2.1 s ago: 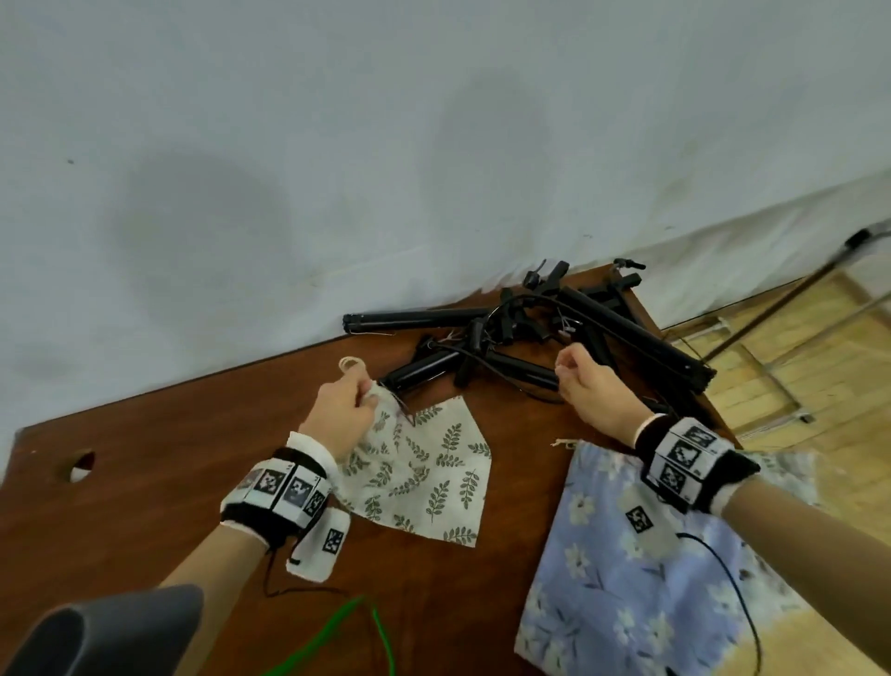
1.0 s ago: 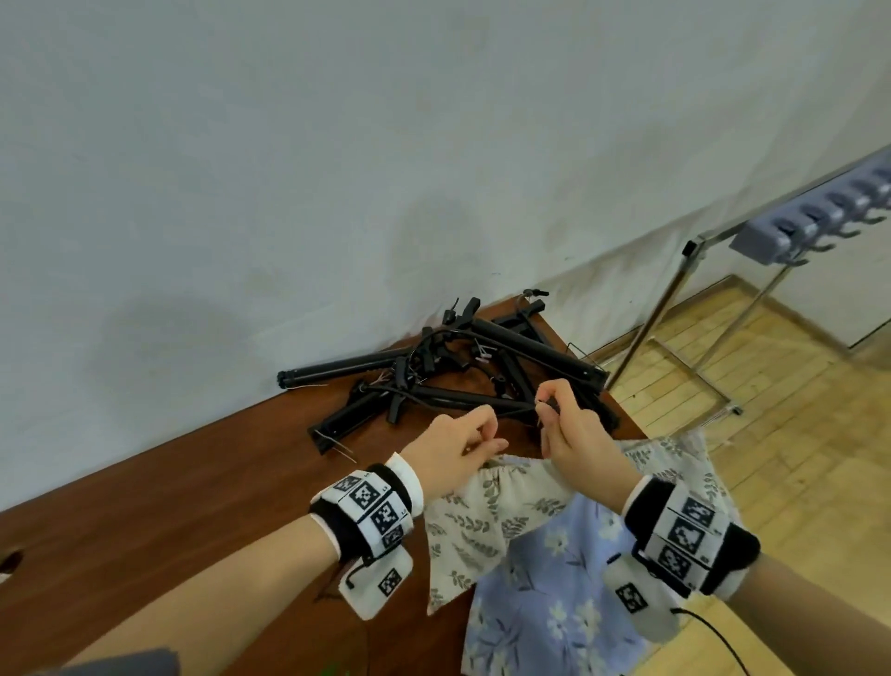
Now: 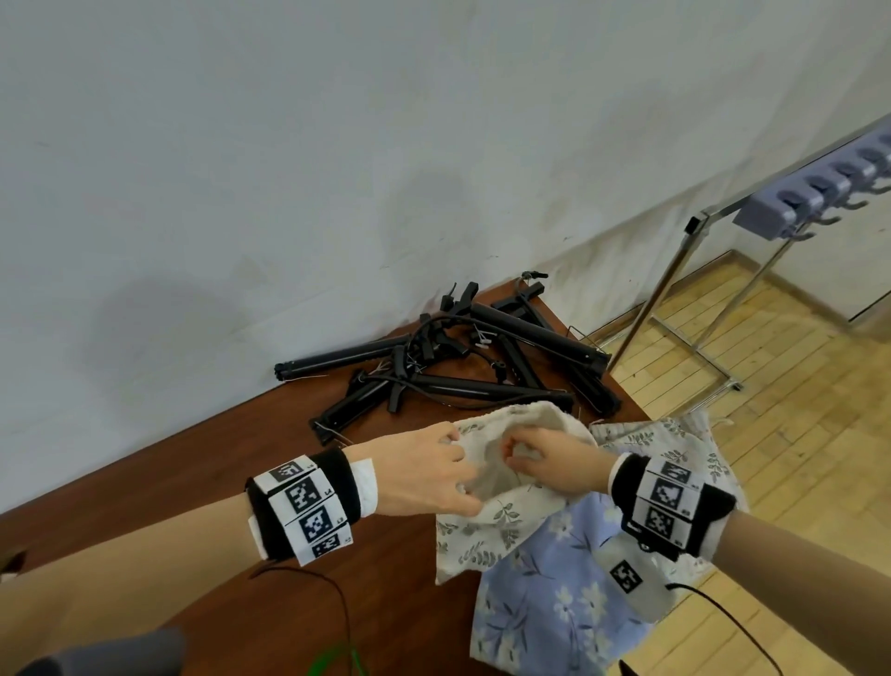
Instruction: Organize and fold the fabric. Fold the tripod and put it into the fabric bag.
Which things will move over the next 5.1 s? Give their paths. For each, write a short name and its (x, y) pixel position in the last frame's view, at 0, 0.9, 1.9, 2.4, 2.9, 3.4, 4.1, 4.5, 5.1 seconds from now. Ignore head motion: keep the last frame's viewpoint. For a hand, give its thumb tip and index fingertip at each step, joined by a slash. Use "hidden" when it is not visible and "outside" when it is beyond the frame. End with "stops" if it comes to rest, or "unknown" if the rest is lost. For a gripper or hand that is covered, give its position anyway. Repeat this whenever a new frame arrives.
cream leaf-print drawstring bag: (498, 495) (527, 465) (600, 434) (672, 585) (586, 511) stops
black T-handled pump (tripod): (480, 390) (480, 390) (480, 390) (480, 390) (480, 390) (480, 390) (457, 359) (488, 469) (533, 496)
left hand: (442, 470)/(450, 491) (442, 484)/(465, 492) (555, 386)/(533, 375) (577, 509)/(589, 490) (469, 430)/(467, 412) (331, 520)/(349, 500) (357, 383)/(374, 386) (382, 324)/(402, 337) (433, 316)/(442, 327)
right hand: (506, 456)/(503, 455) (530, 466)/(521, 426) (712, 408)/(705, 395) (741, 495)/(721, 460) (633, 436)/(632, 409) (500, 412)/(489, 375) (462, 402)/(478, 385) (472, 454)/(466, 449) (530, 485)/(517, 514)

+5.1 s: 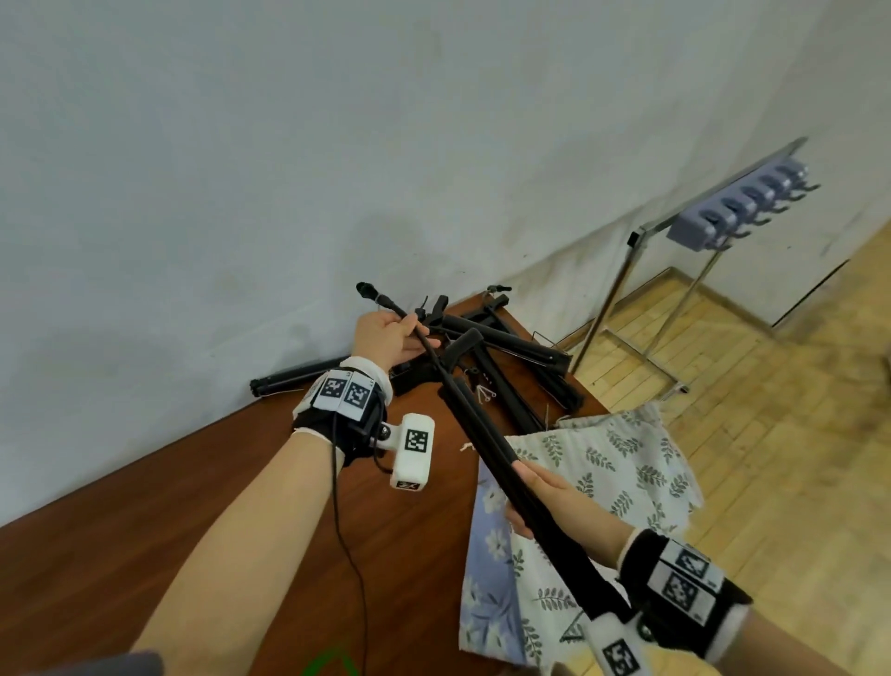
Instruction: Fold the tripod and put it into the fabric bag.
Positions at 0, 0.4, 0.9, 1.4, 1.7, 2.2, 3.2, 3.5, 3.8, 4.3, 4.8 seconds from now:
cream leaf-print drawstring bag: (585, 495) (585, 495) (585, 495) (585, 495) (585, 495) (585, 495) (585, 495) (585, 495) (585, 495) (580, 513) (586, 393)
black T-handled pump (tripod): (512, 477) (521, 469) (531, 486) (533, 482) (518, 485) (548, 480) (628, 452) (643, 453) (655, 438) (650, 468) (635, 427)
left hand: (415, 316)/(423, 326) (434, 302)/(431, 321) (536, 367)/(556, 338) (574, 368)/(566, 352) (564, 397)/(549, 373) (584, 381)/(575, 366) (601, 354)/(623, 364) (550, 364)/(557, 368) (499, 436)/(486, 440) (565, 457)/(541, 471) (571, 352)/(560, 346)
right hand: (510, 461)/(500, 488) (504, 492)/(505, 462) (511, 503)/(519, 479) (522, 476)/(525, 469) (501, 473)/(508, 453) (526, 437)/(540, 383) (596, 387)/(601, 379) (598, 379)/(612, 366) (605, 368)/(622, 340) (611, 387)/(611, 389) (605, 381)/(602, 368)

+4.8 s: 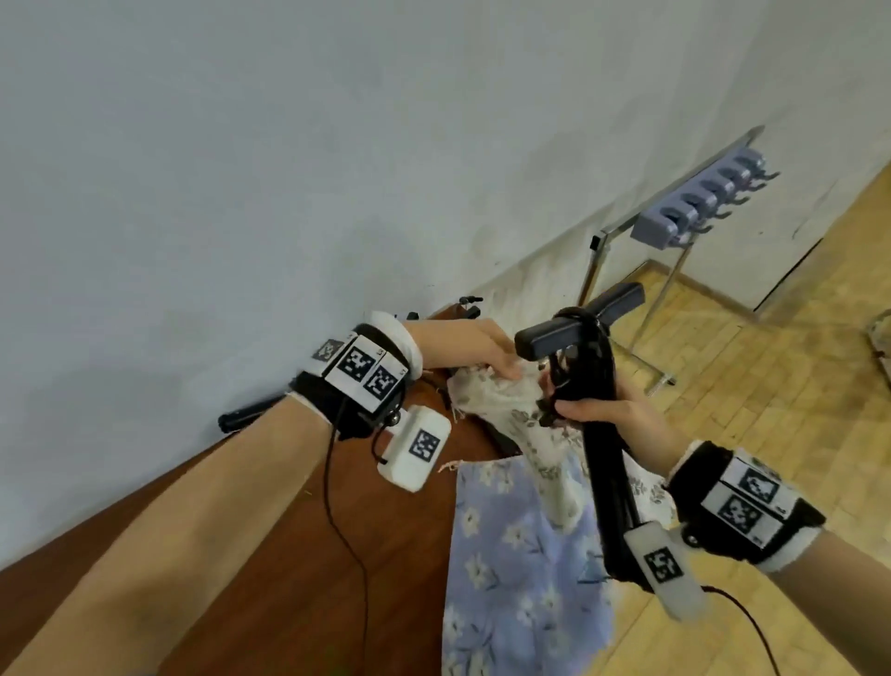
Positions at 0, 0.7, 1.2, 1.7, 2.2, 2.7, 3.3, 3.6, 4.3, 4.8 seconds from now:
cream leaf-print drawstring bag: (526, 425) (422, 526) (424, 475) (413, 497) (445, 465) (435, 458) (429, 414) (427, 394) (417, 415) (442, 428)
black T-handled pump (tripod): (603, 439) (550, 517) (543, 520) (490, 537) (490, 583) (514, 557) (497, 516) (492, 506) (496, 514) (474, 535)
left hand: (518, 376)/(500, 375) (415, 411)/(443, 389) (404, 428)/(420, 415) (393, 438)/(399, 428) (408, 421)/(394, 411) (404, 450)/(416, 460) (407, 443)/(407, 426) (354, 389)/(369, 386) (381, 383)/(400, 375) (431, 414)/(432, 423)
right hand: (550, 408)/(549, 392) (490, 510)/(496, 495) (483, 497)/(481, 484) (442, 488)/(442, 483) (430, 566)/(427, 573) (434, 497)/(439, 508) (431, 445)/(421, 460) (431, 416)/(422, 442) (439, 428)/(434, 444) (414, 482)/(415, 491)

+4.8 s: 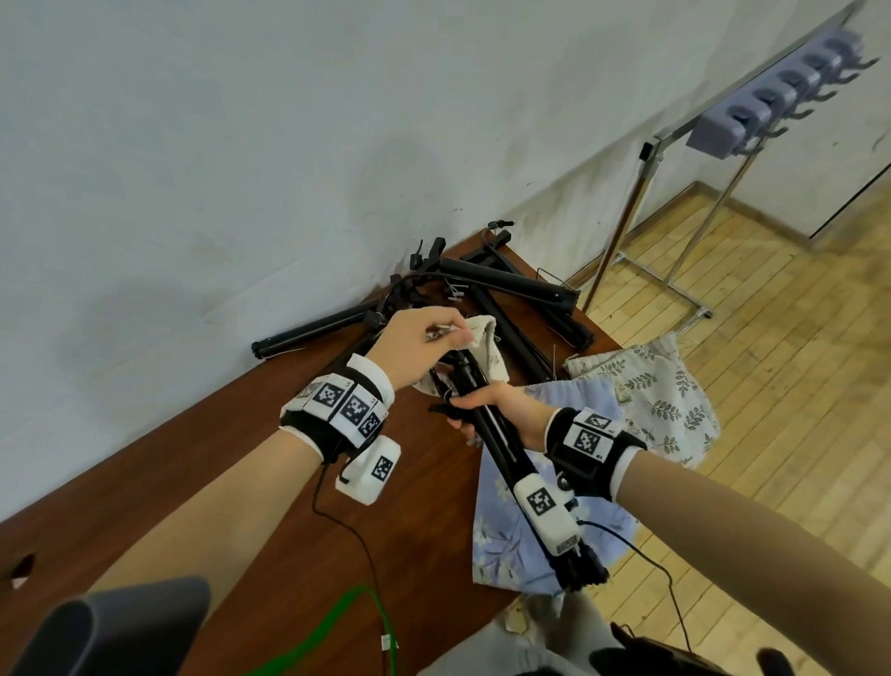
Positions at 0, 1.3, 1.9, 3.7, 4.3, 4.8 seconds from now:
cream leaf-print drawstring bag: (477, 348) (468, 355) (466, 331) (423, 391) (449, 403) (470, 412)
black T-handled pump (tripod): (508, 453) (499, 454) (493, 445) hidden hidden (422, 426)
left hand: (466, 335)/(467, 344) (452, 339)/(451, 338) (397, 387)/(417, 382) (399, 440)/(399, 425) unknown
right hand: (448, 403)/(449, 411) (448, 384)/(453, 403) (476, 345)/(463, 367) unknown

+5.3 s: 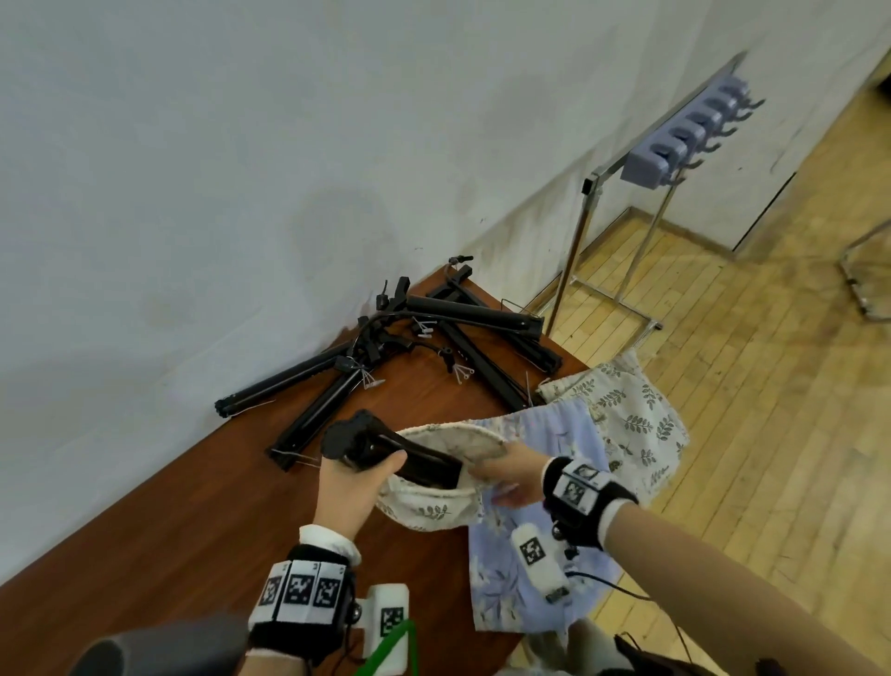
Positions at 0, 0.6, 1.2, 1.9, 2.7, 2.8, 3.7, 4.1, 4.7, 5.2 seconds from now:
cream leaf-print drawstring bag: (434, 488) (411, 491) (439, 495) (433, 504) (418, 513) (414, 516) (402, 525) (405, 519) (428, 515) (426, 506)
black T-handled pump (tripod): (401, 453) (376, 433) (386, 464) (383, 454) (413, 445) (409, 448) (378, 457) (368, 463) (417, 444) (395, 437)
left hand: (401, 451)/(386, 434) (396, 448)/(378, 420) (405, 482)/(395, 454) (405, 477)/(397, 453) (376, 474)/(362, 455) (364, 493)/(356, 488) (336, 444)/(334, 421) (362, 430)/(342, 392) (455, 446)/(431, 438) (433, 427)/(422, 428)
right hand: (473, 473)/(484, 464) (444, 436)/(440, 438) (468, 420)/(485, 435) (471, 394)/(484, 414) (379, 461)/(380, 408) (377, 462)/(377, 403) (350, 463)/(359, 419) (363, 426)/(363, 428) (390, 381)/(421, 408) (428, 378)/(412, 356)

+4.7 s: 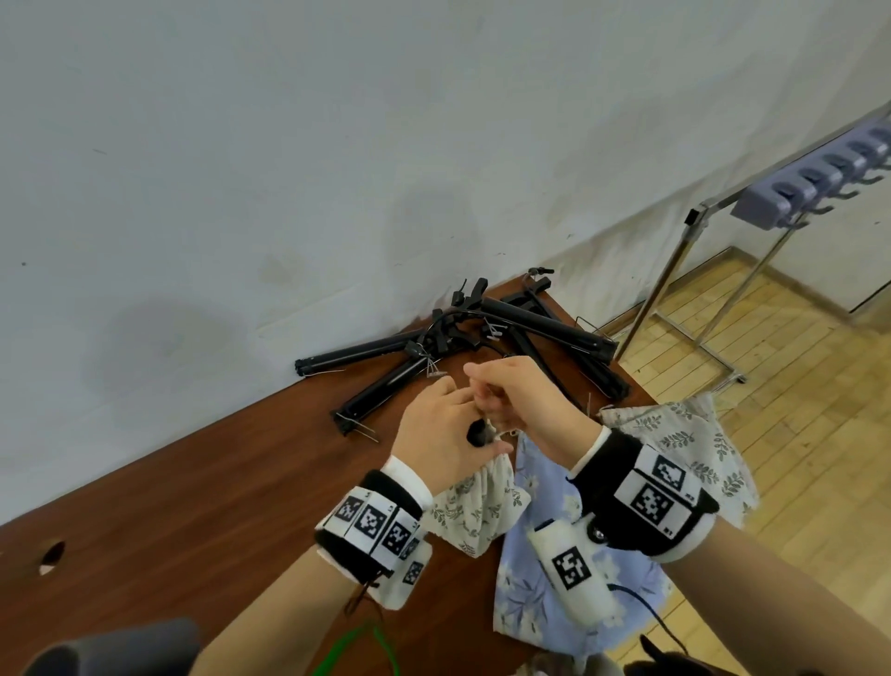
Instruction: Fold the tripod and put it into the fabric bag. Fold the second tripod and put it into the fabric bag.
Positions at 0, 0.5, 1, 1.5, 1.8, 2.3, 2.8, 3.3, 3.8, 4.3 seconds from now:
cream leaf-print drawstring bag: (477, 502) (476, 494) (486, 501) (484, 502) (492, 504) (488, 504) (476, 482) (432, 442) (402, 566) (300, 580)
black T-handled pump (tripod): (479, 433) (458, 424) (473, 430) (483, 434) (490, 432) (482, 424) (473, 414) (430, 383) (377, 393) (344, 447)
left hand: (513, 445)/(491, 433) (495, 423)/(484, 421) (512, 432)/(493, 434) (516, 443)/(496, 442) (509, 435)/(501, 424) (501, 429)/(491, 436) (476, 385)/(478, 331) (398, 323)/(376, 283) (422, 446)/(418, 416) (357, 493)/(345, 477)
right hand: (467, 370)/(492, 399) (502, 375)/(488, 351) (499, 395)/(489, 373) (513, 405)/(544, 439) (499, 416)/(522, 438) (525, 421)/(557, 426) (481, 370)/(460, 361) (440, 344)/(441, 354) (407, 328)/(394, 338) (591, 425)/(586, 429)

